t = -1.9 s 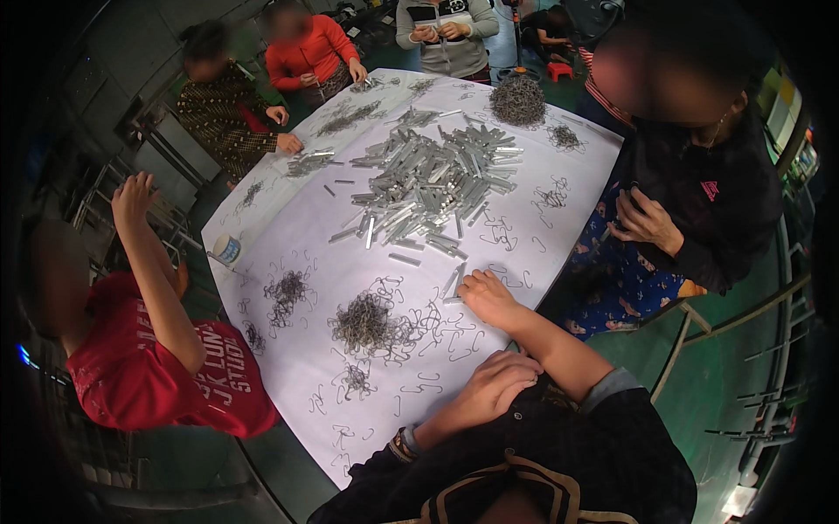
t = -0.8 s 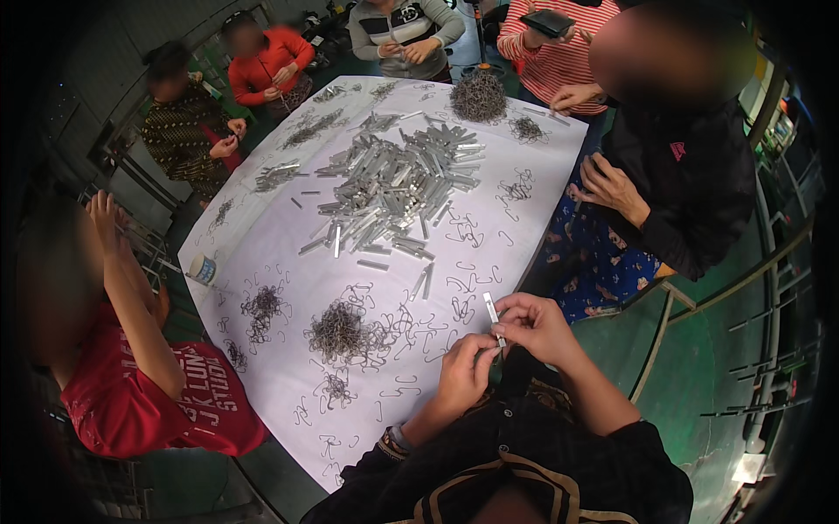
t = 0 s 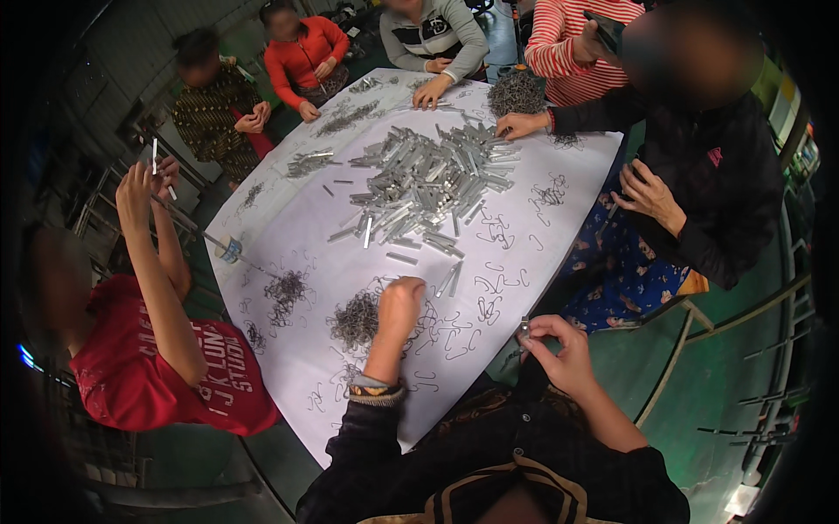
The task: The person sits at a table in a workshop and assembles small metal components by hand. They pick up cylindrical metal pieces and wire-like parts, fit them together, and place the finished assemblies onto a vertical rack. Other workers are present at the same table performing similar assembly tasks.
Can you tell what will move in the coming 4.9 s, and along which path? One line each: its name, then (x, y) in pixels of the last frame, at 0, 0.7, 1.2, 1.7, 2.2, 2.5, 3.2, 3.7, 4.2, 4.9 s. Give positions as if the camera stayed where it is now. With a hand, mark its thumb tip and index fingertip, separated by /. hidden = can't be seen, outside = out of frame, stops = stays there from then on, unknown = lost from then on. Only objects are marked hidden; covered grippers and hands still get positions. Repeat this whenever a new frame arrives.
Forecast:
chain of linked metal strips: hidden hidden hidden hidden hidden hidden hidden hidden (521, 361) (542, 343)
silver metal strip: (524, 327) (519, 329) (512, 334) (511, 339) hidden hidden hidden hidden hidden hidden
silver metal strip: (455, 279) (455, 279) (455, 279) (455, 279) (455, 279) (455, 281) (507, 291) (523, 322) (530, 321) (547, 330)
small wire hook: hidden (436, 302) (500, 323) (507, 334) (510, 342) (512, 346) (516, 356) (518, 354) hidden hidden
left hand: (421, 288)/(422, 284) (430, 293)/(430, 290) (497, 325)/(498, 321) (503, 337)/(504, 331) (511, 370)/(514, 367) (509, 373)/(511, 370) (509, 356)/(509, 353) (511, 354)/(509, 351) (517, 358)/(514, 352) (459, 283)/(461, 277)
right hand: (526, 342)/(529, 328) (524, 341)/(526, 326) (520, 347)/(519, 333) (516, 354)/(517, 339) (475, 297)/(464, 289) (461, 286)/(454, 283) (503, 287)/(495, 275) (517, 316)/(511, 304) (524, 332)/(526, 313) (549, 336)/(550, 322)

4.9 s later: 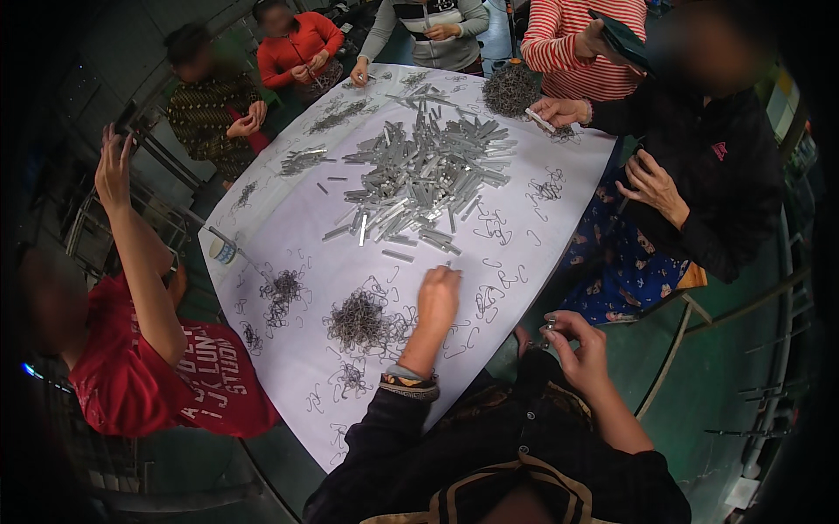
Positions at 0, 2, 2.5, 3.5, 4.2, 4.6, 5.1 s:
chain of linked metal strips: (543, 341) (531, 312) (693, 259) hidden hidden hidden hidden
small wire hook: (448, 266) (539, 308) (736, 267) hidden hidden hidden hidden
left hand: (457, 280)/(458, 274) (538, 313)/(541, 305) (544, 330)/(548, 317) (522, 328)/(522, 321) (533, 333)/(536, 326) (533, 337)/(536, 333) (533, 338)/(534, 336)
right hand: (549, 333)/(550, 319) (536, 320)/(538, 306) (717, 286)/(720, 275) unknown

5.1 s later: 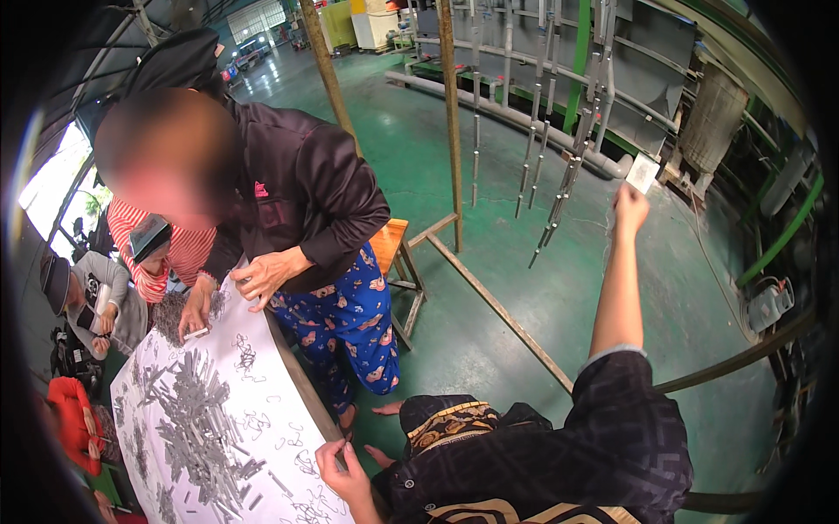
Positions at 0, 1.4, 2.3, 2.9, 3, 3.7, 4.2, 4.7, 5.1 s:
chain of linked metal strips: (577, 151) (572, 152) (578, 162) (576, 168) (581, 168) (583, 176) (568, 178) (573, 190) (563, 197)
left hand: (346, 448)/(343, 447) (351, 453)/(348, 451) (349, 455)/(347, 453) (352, 454)/(349, 452) (353, 454)/(350, 452) (357, 451)/(354, 449) (380, 422)/(377, 419) (495, 334)/(491, 329) (516, 325)/(512, 324)
right hand: (622, 181)/(620, 187) (535, 263)/(541, 264) (541, 273)/(550, 274) (557, 275)/(562, 277) (550, 278)/(557, 279) (550, 277)/(557, 285) (564, 281)/(571, 286) (525, 305)/(536, 313) (508, 332)/(516, 337)

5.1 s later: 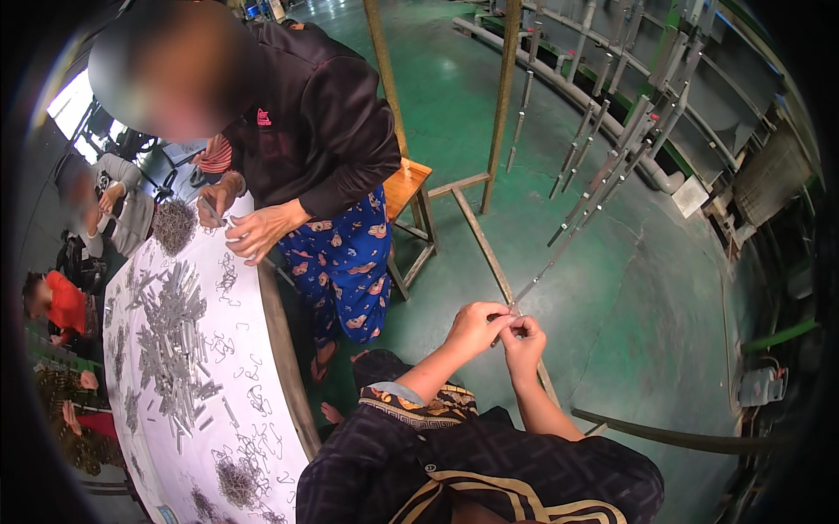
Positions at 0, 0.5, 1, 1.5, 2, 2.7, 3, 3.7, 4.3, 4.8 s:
chain of linked metal strips: (606, 194) (596, 203) (596, 204) (599, 201) (623, 170) hidden hidden hidden hidden hidden
silver metal strip: (231, 411) (231, 411) (231, 411) (231, 411) (231, 411) (231, 411) (231, 411) (252, 387) (276, 378) (274, 379)
small wire hook: hidden (504, 313) (503, 318) (503, 317) (452, 345) hidden hidden hidden (308, 396) (305, 394)
left hand: (511, 319)/(507, 314) (501, 320)/(498, 315) (494, 325)/(497, 319) (494, 323)/(495, 315) (443, 352)/(444, 347) (353, 412)/(352, 407) (339, 421)/(337, 415) (326, 420)/(323, 414) (310, 403)/(306, 399) (307, 402)/(302, 399)
right hand: (500, 322)/(508, 331) (516, 294)/(513, 297) (514, 299)/(511, 303) (520, 298)/(516, 301) (572, 238)/(575, 236) (331, 333)/(343, 330) (249, 395)/(238, 399) (260, 389)/(256, 384) (284, 382)/(280, 374) (277, 382)/(277, 376)

